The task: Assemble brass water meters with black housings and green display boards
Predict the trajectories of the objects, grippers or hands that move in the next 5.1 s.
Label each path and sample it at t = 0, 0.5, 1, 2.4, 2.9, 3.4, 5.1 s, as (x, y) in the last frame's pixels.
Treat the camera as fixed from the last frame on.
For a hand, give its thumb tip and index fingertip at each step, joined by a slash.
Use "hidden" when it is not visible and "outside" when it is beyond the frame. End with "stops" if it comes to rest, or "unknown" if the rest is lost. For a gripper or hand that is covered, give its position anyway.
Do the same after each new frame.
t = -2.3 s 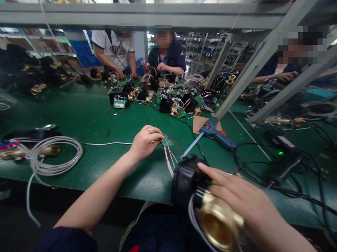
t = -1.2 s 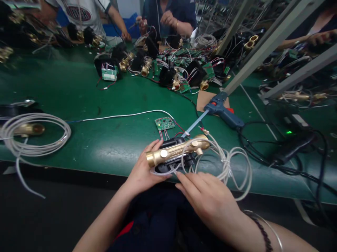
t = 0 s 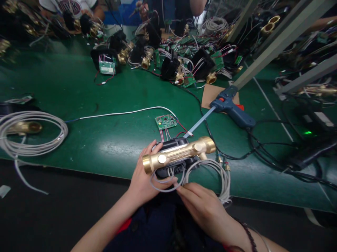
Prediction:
right hand: (186, 194)/(175, 188) (179, 178)/(164, 177) (181, 183)/(168, 181) outside outside (282, 179)/(267, 155) outside

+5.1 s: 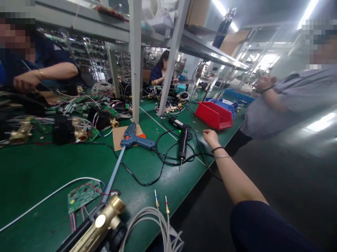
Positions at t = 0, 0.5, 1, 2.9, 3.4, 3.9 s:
black electric screwdriver: (183, 143) (183, 143) (183, 143) hidden hidden (163, 211)

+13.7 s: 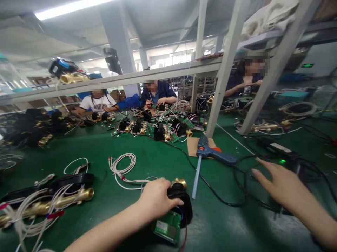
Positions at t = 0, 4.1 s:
right hand: (254, 169)/(252, 163) (114, 99)/(117, 100)

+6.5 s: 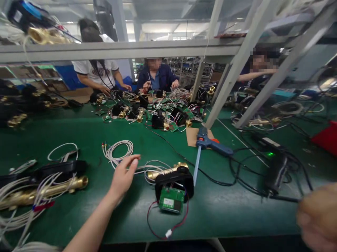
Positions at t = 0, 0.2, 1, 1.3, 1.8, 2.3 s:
short brass water meter with black housing and green display board: (173, 186) (176, 186) (180, 190) (185, 187) (182, 192) (185, 194)
left hand: (137, 161)/(140, 158) (172, 182)/(173, 173) outside/(211, 229) (186, 206)/(185, 193) (196, 214)/(193, 212) (199, 217)/(196, 216)

